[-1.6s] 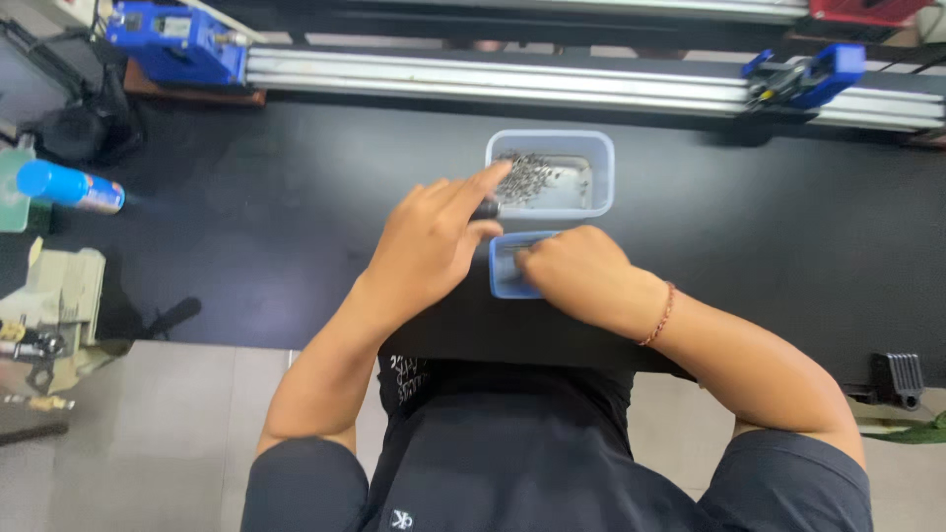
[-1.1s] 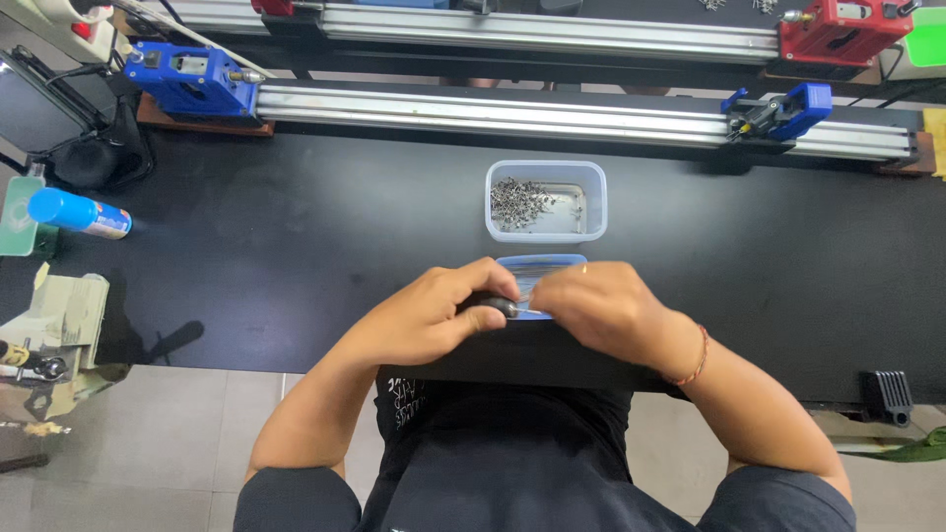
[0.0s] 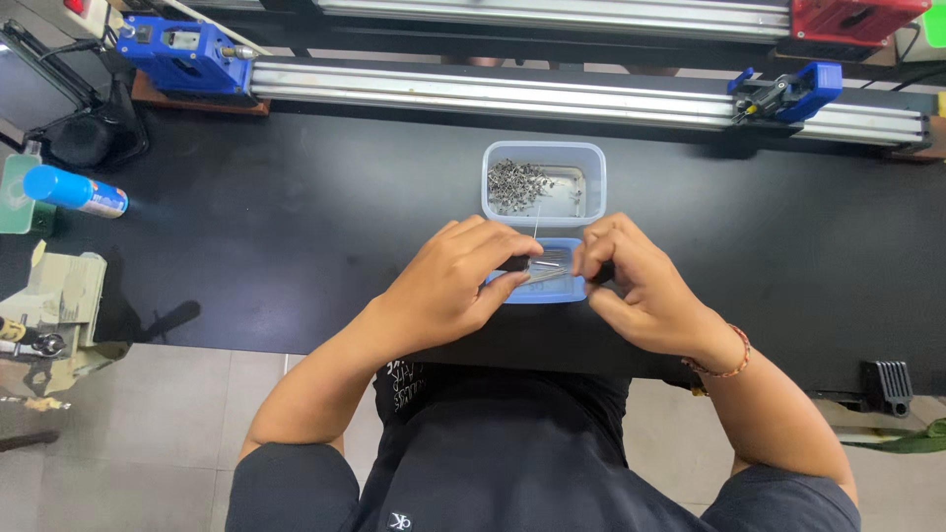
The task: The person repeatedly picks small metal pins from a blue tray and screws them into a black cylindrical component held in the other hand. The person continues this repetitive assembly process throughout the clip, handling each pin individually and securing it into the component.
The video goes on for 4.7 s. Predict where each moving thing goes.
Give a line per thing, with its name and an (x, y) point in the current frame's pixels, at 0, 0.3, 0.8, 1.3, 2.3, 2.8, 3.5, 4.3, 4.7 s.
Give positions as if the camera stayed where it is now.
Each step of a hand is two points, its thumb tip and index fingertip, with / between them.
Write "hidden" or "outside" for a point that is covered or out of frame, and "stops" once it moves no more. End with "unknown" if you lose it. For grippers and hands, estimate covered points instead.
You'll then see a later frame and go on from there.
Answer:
black-handled tool with metal shaft: (516, 262) (519, 256) (520, 263) (523, 263) (530, 262) (527, 257) (517, 259) (498, 275) (463, 261)
black oval winding knob: (602, 270) (580, 259) (560, 263) (569, 264) (570, 265) (570, 261) (573, 262) (592, 279) (599, 212)
thin metal pin: (535, 236) (529, 229) (535, 262) (540, 297) (542, 266) (543, 260) (546, 260) (552, 277) hidden
left hand: (525, 275)/(539, 252) (522, 265)/(537, 242) (525, 270)/(538, 248) (532, 258)/(556, 238) (529, 258)/(552, 216) (526, 256)/(548, 218) (541, 281)/(541, 197) (518, 296)/(525, 231) (488, 281)/(487, 209)
right hand: (592, 280)/(588, 275) (585, 263)/(584, 251) (574, 274)/(563, 246) (588, 229)/(578, 317) (588, 239)/(589, 319) (589, 243)/(601, 310) (563, 279)/(568, 245) (555, 285)/(565, 275) (542, 209)/(562, 188)

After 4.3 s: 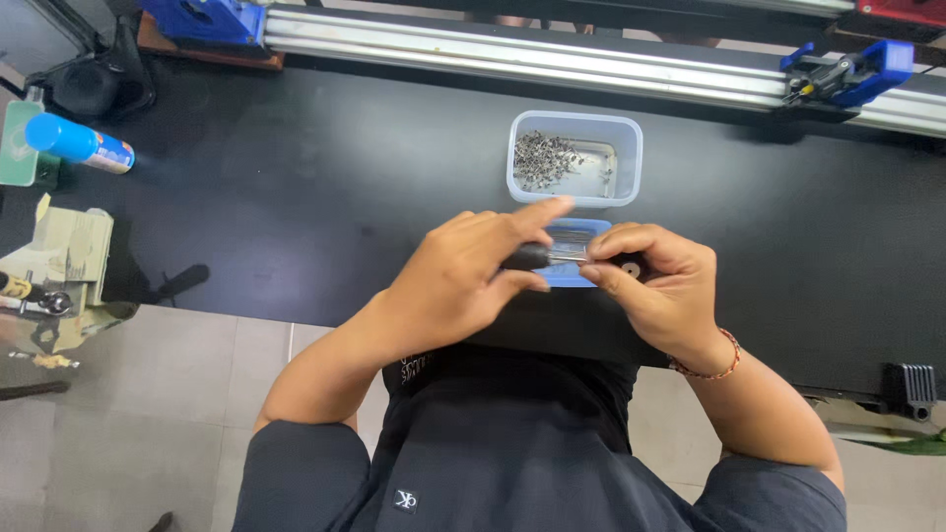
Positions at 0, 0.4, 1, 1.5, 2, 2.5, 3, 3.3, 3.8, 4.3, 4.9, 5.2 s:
black-handled tool with metal shaft: (528, 256) (489, 238) (499, 253) (508, 278) (544, 302) (550, 249) (547, 240) (543, 237) (548, 242) (532, 225) (557, 242) (539, 230)
black oval winding knob: (627, 265) (640, 192) (631, 239) (624, 278) (633, 267) (641, 257) (609, 241) (601, 240) (594, 249) (594, 239) (597, 244) (601, 245)
thin metal pin: hidden hidden hidden (554, 265) (573, 299) (569, 221) (556, 215) (553, 225) (567, 279) (567, 242) (568, 242) (571, 250)
left hand: (546, 278)/(563, 210) (515, 261)/(519, 184) (518, 276)/(533, 207) (532, 289)/(549, 263) (564, 333)/(575, 300) (558, 264)/(572, 239) (551, 246)/(560, 223) (544, 244)/(557, 218) (556, 257)/(573, 220) (555, 232)/(574, 215) (550, 231)/(578, 219) (524, 235)/(587, 226)
right hand: (585, 269)/(597, 259) (577, 186)/(602, 165) (563, 255)/(560, 259) (575, 267)/(580, 267) (613, 286)/(588, 284) (610, 272)/(611, 255) (604, 249)/(610, 231) (602, 258)/(609, 228) (599, 273)/(585, 231) (610, 254)/(615, 198) (595, 260)/(610, 229) (628, 213)/(623, 300)

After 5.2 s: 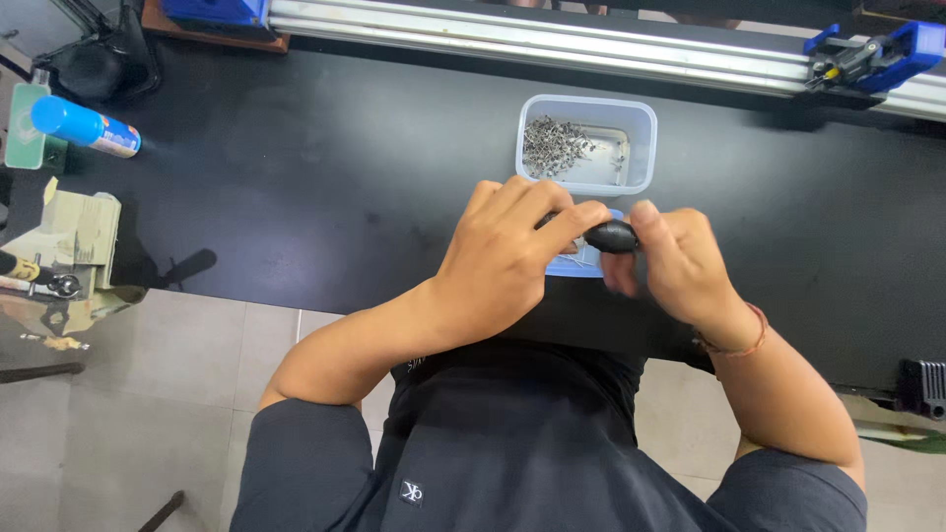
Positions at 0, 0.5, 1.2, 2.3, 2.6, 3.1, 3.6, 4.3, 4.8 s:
black-handled tool with metal shaft: (548, 220) (525, 186) (498, 147) (525, 275) (547, 265) (557, 237) (557, 230) (562, 231) (539, 215)
black oval winding knob: (612, 236) (617, 240) (656, 213) hidden hidden (655, 247) (616, 237) (609, 235) (603, 232)
thin metal pin: hidden hidden hidden (563, 275) (596, 243) (581, 208) (573, 201) (580, 236) (572, 236)
left hand: (533, 225)/(598, 217) (543, 226)/(607, 217) (485, 151)/(529, 98) (550, 296)/(559, 266) (567, 290)/(577, 263) (564, 254)/(585, 223) (555, 237)/(575, 212) (570, 245)/(587, 207) (569, 226)/(585, 207)
right hand: (641, 204)/(633, 293) (639, 206)/(617, 295) (650, 222)/(660, 212) (586, 277)/(563, 279) (605, 247)/(590, 256) (641, 269)/(632, 248) (620, 245)/(622, 229) (612, 273)/(606, 211) (597, 261)/(621, 199)

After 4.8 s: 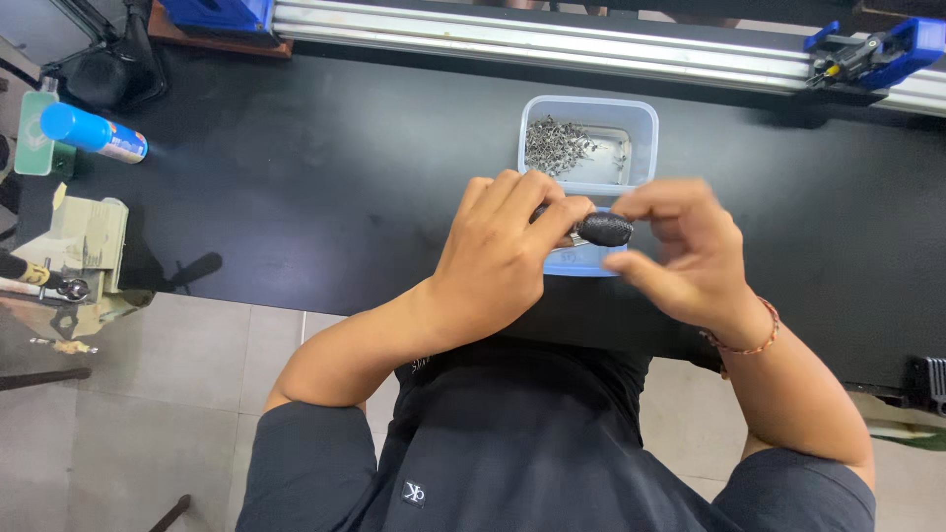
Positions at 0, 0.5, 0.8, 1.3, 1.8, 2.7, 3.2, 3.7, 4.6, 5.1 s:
black-handled tool with metal shaft: (541, 213) (540, 208) (576, 228) (578, 228) (577, 220) (509, 224) (548, 266) (563, 237) (558, 225) (554, 218)
black oval winding knob: (605, 229) (602, 223) (618, 229) (622, 232) (618, 226) hidden hidden (669, 242) (598, 225) (606, 223)
thin metal pin: (573, 233) (573, 227) (586, 232) (592, 228) (590, 221) hidden hidden hidden hidden hidden
thin metal pin: hidden hidden hidden hidden hidden hidden (603, 246) (583, 211) (571, 224) (578, 256)
left hand: (571, 223)/(586, 204) (545, 213)/(580, 205) (568, 217)/(604, 208) (564, 222)/(616, 186) (563, 203)/(601, 159) (528, 249)/(545, 203) (570, 291)/(579, 263) (573, 251)/(590, 220) (565, 233)/(579, 205) (565, 234)/(571, 201)
right hand: (599, 258)/(622, 197) (604, 266)/(626, 202) (640, 189)/(629, 279) (645, 199)/(625, 283) (598, 247)/(617, 207) (579, 237)/(579, 234) (609, 256)/(594, 260) (628, 233)/(639, 190) (615, 231)/(607, 207) (605, 239)/(600, 198)

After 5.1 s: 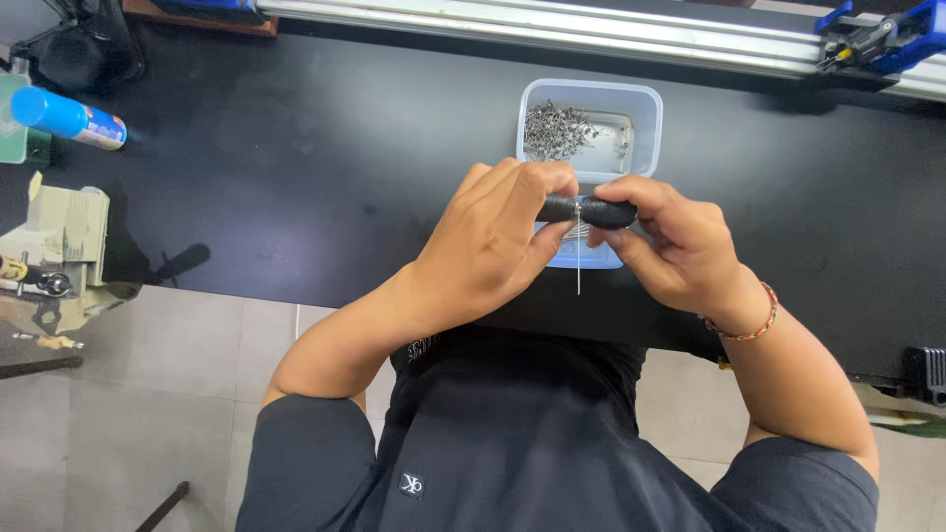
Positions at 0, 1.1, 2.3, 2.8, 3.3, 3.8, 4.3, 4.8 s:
black-handled tool with metal shaft: (554, 208) (559, 218) (548, 210) (550, 211) (550, 213) (558, 226) (566, 229) (566, 222)
black oval winding knob: (608, 213) (609, 219) (614, 222) (616, 224) (616, 226) (620, 230) (633, 238) (637, 231)
thin metal pin: (578, 248) (577, 254) (576, 250) (584, 233) (584, 232) (588, 227) (582, 228) (579, 219)
left hand: (565, 225)/(572, 191) (569, 229)/(562, 211) (544, 212)/(599, 201) (541, 211)/(603, 202) (543, 214)/(605, 206) (577, 244)/(586, 153) (562, 218)/(598, 183) (559, 204)/(594, 182)
right hand: (606, 230)/(601, 187) (607, 233)/(604, 197) (632, 177)/(626, 277) (641, 182)/(624, 279) (643, 190)/(624, 279) (600, 252)/(618, 212) (600, 235)/(586, 229) (599, 227)/(593, 225)

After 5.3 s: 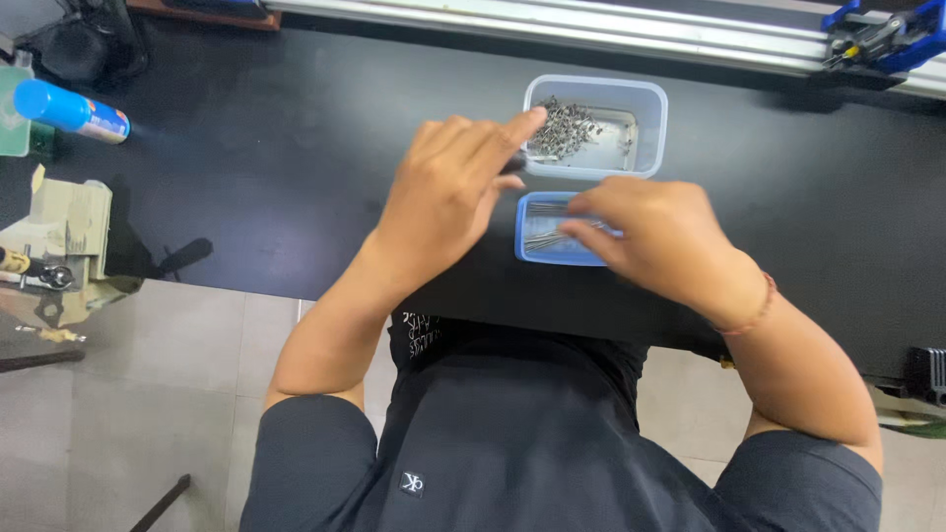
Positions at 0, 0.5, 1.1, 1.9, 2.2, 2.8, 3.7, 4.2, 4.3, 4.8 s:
black-handled tool with metal shaft: (511, 163) (499, 223) (561, 263) (563, 213) (571, 221) (579, 220) (550, 199) (544, 198) (575, 212) (573, 215)
black oval winding knob: hidden hidden hidden (637, 224) (609, 223) (618, 220) (616, 220) (609, 213) (617, 216) (617, 221)
thin metal pin: hidden hidden (614, 241) (580, 192) (586, 189) (594, 220) (584, 218) (581, 215) (589, 214) (589, 219)
left hand: (515, 170)/(537, 118) (519, 251)/(537, 202) (580, 289)/(593, 264) (570, 217)/(586, 193) (574, 224)/(591, 202) (587, 225)/(607, 190) (573, 206)/(599, 197) (562, 210)/(597, 196) (575, 208)/(606, 153) (555, 196)/(598, 151)
right hand: (567, 228)/(571, 211) (579, 223)/(585, 219) (630, 242)/(603, 251) (637, 240)/(649, 188) (623, 242)/(624, 209) (639, 205)/(617, 253) (615, 240)/(630, 206) (616, 235)/(625, 196) (629, 210)/(615, 228) (595, 239)/(616, 202)

